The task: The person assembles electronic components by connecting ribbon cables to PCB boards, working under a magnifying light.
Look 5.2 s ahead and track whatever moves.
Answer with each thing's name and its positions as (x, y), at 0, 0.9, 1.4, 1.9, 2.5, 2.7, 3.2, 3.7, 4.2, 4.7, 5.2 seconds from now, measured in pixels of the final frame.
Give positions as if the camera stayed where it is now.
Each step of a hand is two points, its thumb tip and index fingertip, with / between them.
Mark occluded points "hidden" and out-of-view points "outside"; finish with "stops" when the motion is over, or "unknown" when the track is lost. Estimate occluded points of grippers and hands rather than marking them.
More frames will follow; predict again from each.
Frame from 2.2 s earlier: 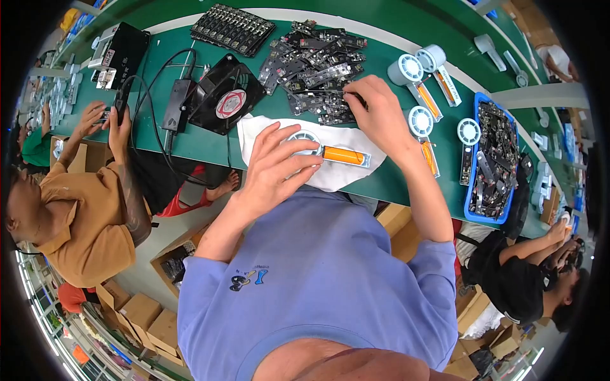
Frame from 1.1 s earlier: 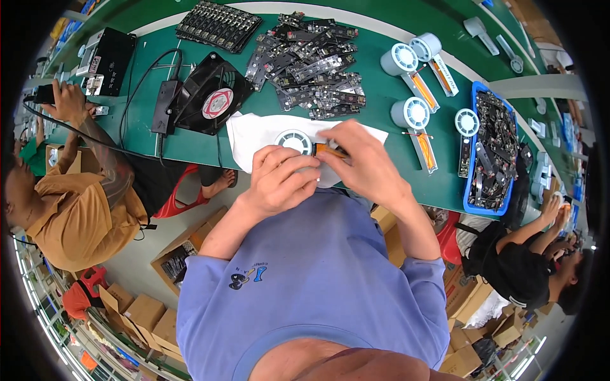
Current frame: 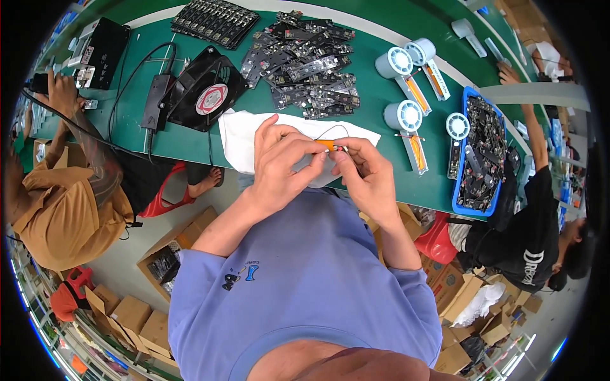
light blue handheld fan with orange battery: (319, 145) (320, 142) (324, 143) (306, 144) (298, 147) (292, 146) (287, 147) (289, 138) (319, 145) stops
narrow black circuit board: (344, 150) (340, 154) (346, 157) (324, 153) (322, 152) (314, 150) (312, 155) (320, 148) (343, 151) stops
left hand: (320, 156)/(320, 150) (320, 155)/(322, 149) (326, 157)/(329, 148) (305, 151)/(311, 148) (302, 151)/(307, 138) (289, 148)/(294, 138) (296, 147)/(297, 142) (296, 154)/(294, 150) (316, 157)/(317, 151) (319, 156)/(319, 150) (318, 152)/(322, 147)
right hand: (336, 156)/(334, 141) (333, 161)/(336, 143) (339, 161)/(339, 143) (319, 161)/(324, 150) (315, 159)/(317, 144) (315, 158)/(315, 141) (303, 164)/(305, 146) (303, 151)/(312, 136) (333, 160)/(332, 135) (331, 163)/(332, 146) (333, 160)/(335, 143)

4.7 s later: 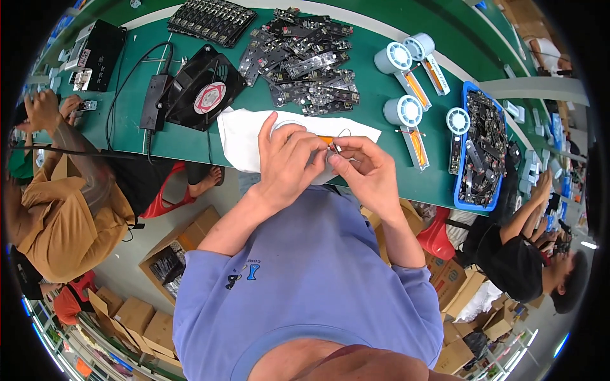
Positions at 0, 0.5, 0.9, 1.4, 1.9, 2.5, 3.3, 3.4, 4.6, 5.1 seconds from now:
light blue handheld fan with orange battery: (321, 140) (321, 139) (322, 140) (322, 136) (315, 142) (316, 138) (315, 139) (315, 140) (316, 137) (310, 135)
left hand: (319, 153)/(319, 146) (318, 149)/(322, 143) (321, 149)/(322, 144) (319, 147)/(323, 138) (321, 154)/(327, 146) (314, 141)/(314, 135) (309, 146)/(311, 136) (309, 146)/(312, 136) (319, 149)/(327, 139) (300, 143)/(304, 136)
right hand: (332, 160)/(332, 142) (334, 156)/(335, 139) (333, 155)/(337, 138) (333, 152)/(335, 137) (335, 154)/(335, 144) (337, 160)/(341, 139) (337, 154)/(339, 133) (338, 154)/(339, 134) (340, 146)/(339, 136) (328, 158)/(334, 140)

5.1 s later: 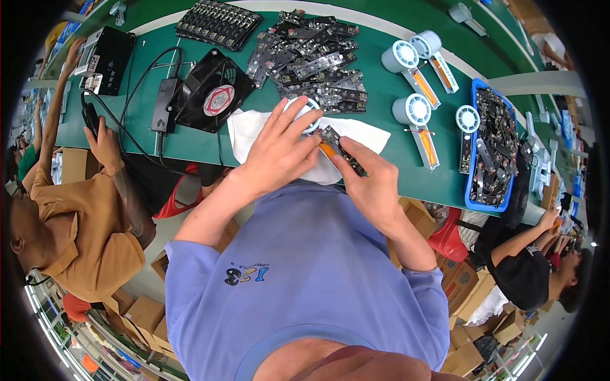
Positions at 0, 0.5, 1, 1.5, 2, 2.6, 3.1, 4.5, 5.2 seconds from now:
narrow black circuit board: (343, 150) (339, 149) (343, 150) (340, 154) (332, 145) (330, 148) (330, 149) (336, 154) (344, 137)
left hand: (309, 144)/(313, 137) (300, 150)/(309, 138) (304, 150)/(317, 135) (302, 149)/(315, 133) (303, 143)/(305, 138) (305, 150)/(317, 138) (302, 148)/(324, 135) (300, 148)/(326, 135) (301, 147)/(320, 136)
right hand: (337, 159)/(342, 141) (333, 157)/(340, 139) (334, 158)/(343, 142) (334, 160)/(343, 142) (333, 157)/(337, 140) (331, 168)/(334, 144) (332, 168)/(338, 147) (335, 172)/(347, 150) (356, 152)/(359, 136)

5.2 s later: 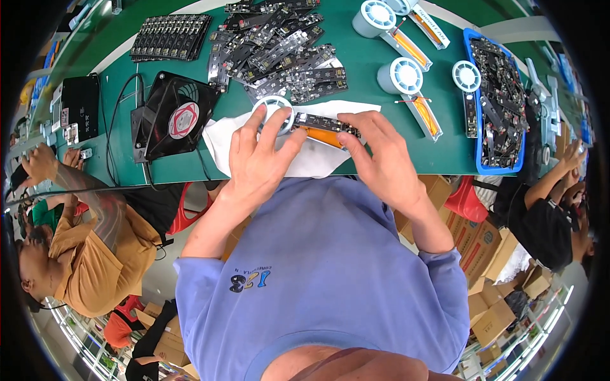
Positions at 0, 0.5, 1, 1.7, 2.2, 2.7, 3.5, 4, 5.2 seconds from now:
light blue handheld fan with orange battery: (297, 129) (300, 127) (295, 123) (294, 125) (292, 126) (296, 120) outside outside hidden
narrow black circuit board: (327, 124) (330, 125) (324, 134) (317, 138) (314, 138) (317, 134) outside outside hidden
light blue handheld fan with orange battery: (417, 16) (417, 16) (417, 16) (417, 16) (417, 16) (417, 16) (417, 16) (418, 6) (302, 150)
left hand: (285, 143)/(302, 128) (300, 141)/(305, 132) (292, 139)/(293, 130) (284, 145)/(292, 131) (284, 143)/(299, 129) (294, 144)/(299, 125) (300, 163)/(301, 147) (297, 158)/(299, 141) (309, 155)/(307, 126)
right hand: (344, 138)/(344, 118) (343, 134)/(344, 120) (337, 153)/(341, 131) (329, 158)/(333, 136) (326, 158)/(329, 136) (330, 153)/(333, 129) outside (422, 26)/(426, 18) (284, 65)/(276, 50)

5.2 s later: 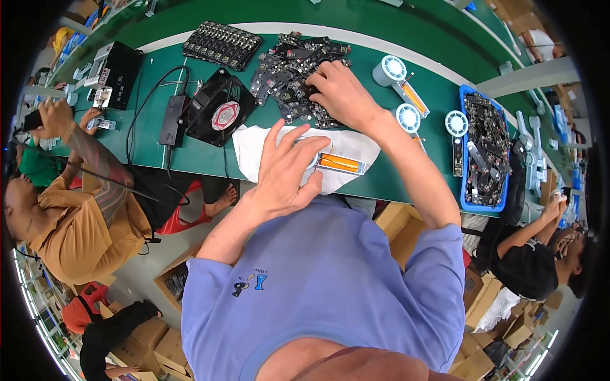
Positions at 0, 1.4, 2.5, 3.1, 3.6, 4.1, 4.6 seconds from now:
narrow black circuit board: hidden (351, 159) (356, 167) (365, 157) (347, 157) (345, 160) (332, 159)
left hand: (322, 171)/(326, 146) (332, 159)/(333, 155) (333, 162)/(334, 159) (311, 182)/(320, 171) (324, 165)/(327, 158) (328, 162)/(329, 157) (319, 162)/(322, 154)
right hand: (313, 96)/(310, 81) (345, 163)/(346, 148) (344, 163)/(348, 150) (348, 151)/(350, 142) (344, 165)/(341, 150) (340, 170)/(340, 153) (331, 168)/(334, 153)

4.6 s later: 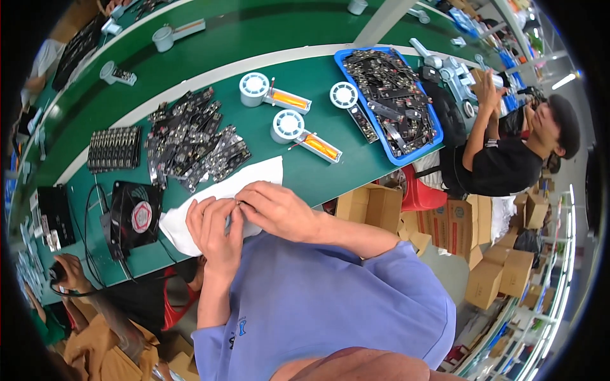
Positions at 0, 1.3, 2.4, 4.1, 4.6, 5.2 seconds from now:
light blue handheld fan with orange battery: (229, 217) hidden (242, 203) (231, 203) stops
narrow black circuit board: (242, 204) (261, 204) (261, 200) (256, 196) (262, 197) (249, 200)
left hand: (236, 210)/(233, 204) (244, 208)/(241, 202) (241, 205)/(237, 201) (232, 223)/(232, 209) stops
right hand: (247, 211)/(240, 199) (253, 202)/(246, 192) (259, 207)/(247, 191) (259, 204)/(249, 186) (258, 205)/(253, 187) (253, 208)/(243, 190)

